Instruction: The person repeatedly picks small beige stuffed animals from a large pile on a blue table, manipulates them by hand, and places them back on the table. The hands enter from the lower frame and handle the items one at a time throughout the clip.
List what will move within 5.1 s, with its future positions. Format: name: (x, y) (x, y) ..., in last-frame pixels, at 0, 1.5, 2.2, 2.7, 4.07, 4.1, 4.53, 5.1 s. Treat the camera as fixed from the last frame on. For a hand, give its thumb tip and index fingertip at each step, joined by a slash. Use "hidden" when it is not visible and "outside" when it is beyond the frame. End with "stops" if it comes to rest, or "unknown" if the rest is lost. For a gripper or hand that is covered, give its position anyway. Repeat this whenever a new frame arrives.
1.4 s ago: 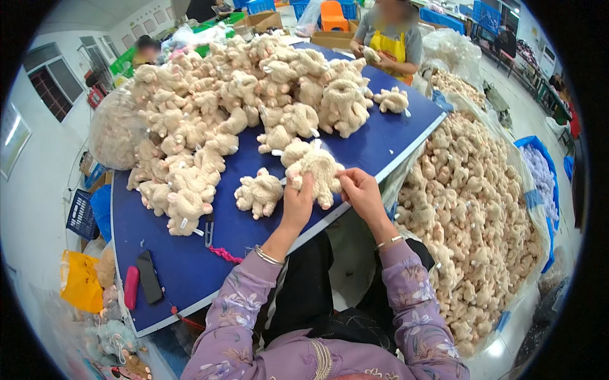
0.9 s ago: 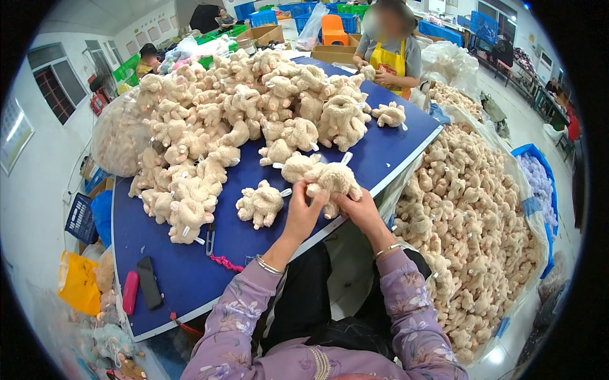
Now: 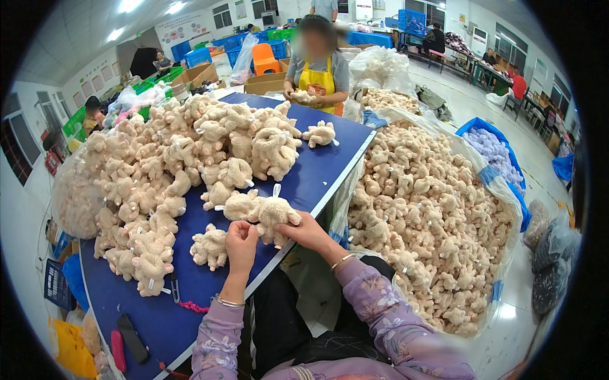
beige plush toy: (276, 217) (250, 214) (269, 203) (257, 211) (247, 212) (247, 212) (250, 213) (422, 141)
left hand: (254, 225)/(251, 227) (264, 227)/(254, 215) (274, 232)/(277, 229) (268, 230)/(272, 237) (251, 217)/(260, 219) (252, 216)/(261, 219) (251, 219)/(262, 222) (206, 223)/(202, 218)
right hand: (278, 227)/(275, 220) (268, 232)/(270, 234) (286, 216)/(282, 222) (278, 223)/(274, 227) (273, 225)/(271, 223) (274, 224)/(272, 223) (274, 222)/(274, 222) (343, 177)/(325, 168)

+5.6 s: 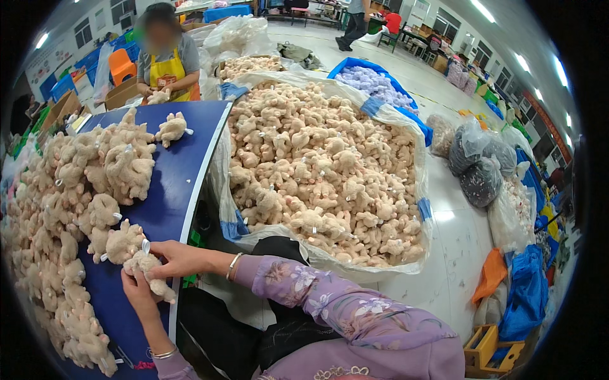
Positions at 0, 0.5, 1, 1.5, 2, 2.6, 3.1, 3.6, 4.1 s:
beige plush toy: (147, 271) (156, 258) (151, 275) (140, 273) (134, 265) (135, 266) (134, 267) (126, 260) (121, 266)
left hand: (135, 267)/(136, 262) (154, 267)/(145, 259) (137, 266)/(134, 255) (123, 269)/(125, 257) (134, 270)/(130, 258) (137, 269)/(130, 258) (138, 268)/(132, 258) (132, 267)/(133, 259) (126, 261)/(127, 255)
right hand: (152, 275)/(146, 260) (159, 246)/(151, 236) (152, 259)/(153, 255) (148, 261)/(152, 259) (148, 253)/(152, 255) (147, 246)/(156, 253) (150, 256)/(156, 257) (145, 238)/(149, 236) (154, 270)/(148, 256)

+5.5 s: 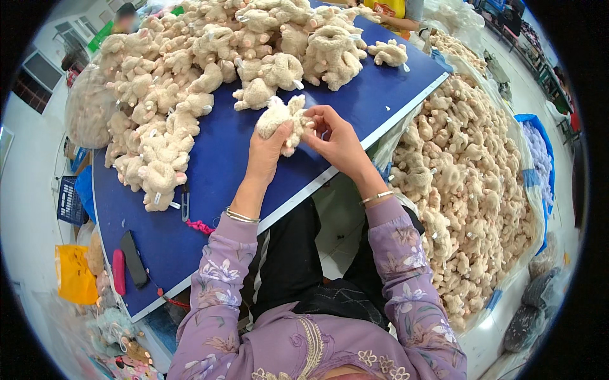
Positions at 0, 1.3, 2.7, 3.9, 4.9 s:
beige plush toy: (285, 122) (296, 127) hidden hidden hidden
beige plush toy: (254, 94) (254, 94) (270, 101) (298, 123) (292, 124)
left hand: (288, 123)/(283, 114) (288, 120)/(292, 115) (265, 107)/(260, 101) (287, 127)/(276, 115) (294, 138)/(299, 120)
right hand: (305, 134)/(309, 117) (314, 148)/(319, 140) (332, 126)/(328, 126) (329, 133)/(331, 128) (322, 136)/(324, 134)

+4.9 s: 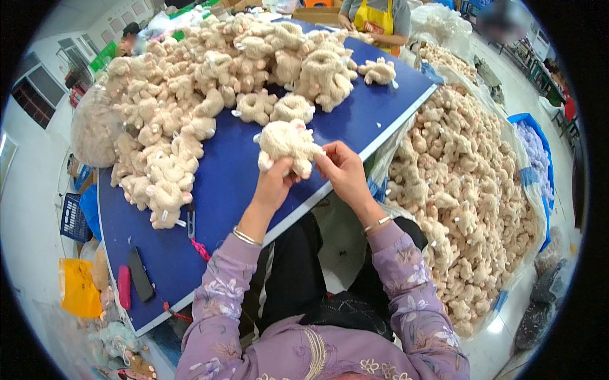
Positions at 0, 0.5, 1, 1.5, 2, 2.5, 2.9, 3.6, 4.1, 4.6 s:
beige plush toy: (288, 145) (381, 92) hidden hidden hidden hidden hidden hidden hidden hidden
thread snips with pink cord: (191, 222) (191, 222) (191, 222) (191, 222) (191, 222) (191, 222) (172, 233) (146, 247) stops
beige plush toy: (167, 195) (167, 195) (184, 180) (296, 146) stops
beige plush toy: hidden (160, 216) (182, 203) (255, 170) (255, 170) (255, 170) (264, 169) (274, 168) stops
beige plush toy: hidden hidden hidden hidden hidden hidden (177, 154) (177, 154) (170, 171) (233, 162)
left hand: (290, 159)/(295, 142) (269, 143)/(268, 133) (171, 169)/(162, 161) (240, 106)/(225, 99) (107, 169)/(111, 170) (181, 139)/(175, 141) (242, 162)/(225, 144) (157, 251)/(151, 258) (154, 159)/(154, 154) (249, 161)/(239, 143)
right hand: (316, 155)/(318, 154) (413, 117)/(404, 112) (321, 151)/(320, 151) (295, 181)/(300, 176) (303, 182)/(308, 181) (297, 185)/(302, 182) (297, 175)/(304, 176) stops

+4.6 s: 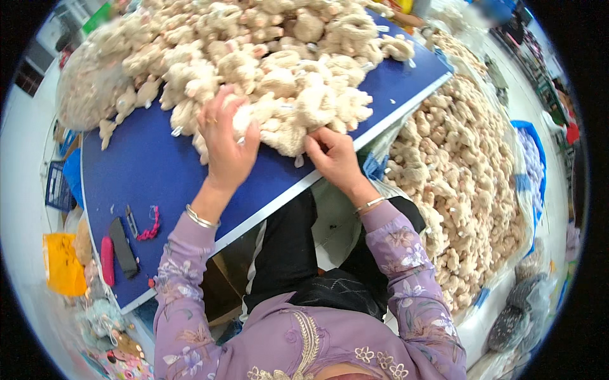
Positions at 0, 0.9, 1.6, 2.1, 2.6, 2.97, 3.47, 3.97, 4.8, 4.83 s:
beige plush toy: (317, 104) (309, 92) (329, 105) (337, 94) (278, 100) (299, 111) (283, 106) (283, 110) (523, 84) (523, 96)
beige plush toy: (238, 122) (254, 129) stops
left hand: (255, 122)/(245, 101) (309, 118)/(312, 109) (303, 125)/(314, 129) (324, 124)/(344, 128) (299, 105)/(306, 100) (310, 108)/(319, 106) (301, 107)/(305, 100) (305, 109)/(300, 100) (317, 116)/(325, 118) (321, 119)/(328, 124)
right hand: (308, 142)/(311, 143) (339, 115)/(351, 103) (349, 122)/(360, 100) (364, 128)/(355, 116) (340, 135)/(346, 128) (334, 137)/(339, 129) (311, 152)/(318, 135) (328, 141)/(333, 141) (435, 112)/(429, 94) (397, 114)/(398, 99)

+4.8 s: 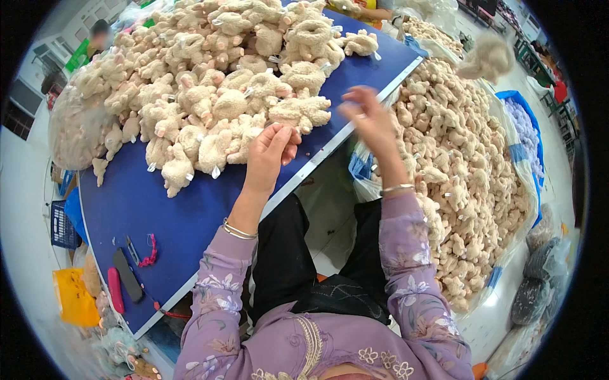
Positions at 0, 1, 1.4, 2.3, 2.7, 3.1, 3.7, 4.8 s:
beige plush toy: (302, 112) (267, 120) (276, 127) (271, 125) (382, 67) hidden hidden hidden
beige plush toy: (249, 146) (249, 146) (249, 146) (249, 146) (249, 146) (276, 142) (290, 125) (262, 126)
left hand: (283, 130)/(292, 133) (259, 121)/(263, 118) (263, 124)/(270, 115) (259, 123)/(267, 112) (237, 120)/(240, 104) (274, 155)/(274, 133) (265, 130)/(275, 116) (260, 128)/(261, 119)
right hand: (357, 109)/(357, 94) (302, 148)/(306, 145) (312, 135)/(313, 124) (312, 133)/(311, 136) (428, 108)/(402, 87) (303, 130)/(299, 129) (316, 128)/(318, 115) (302, 143)/(311, 138)

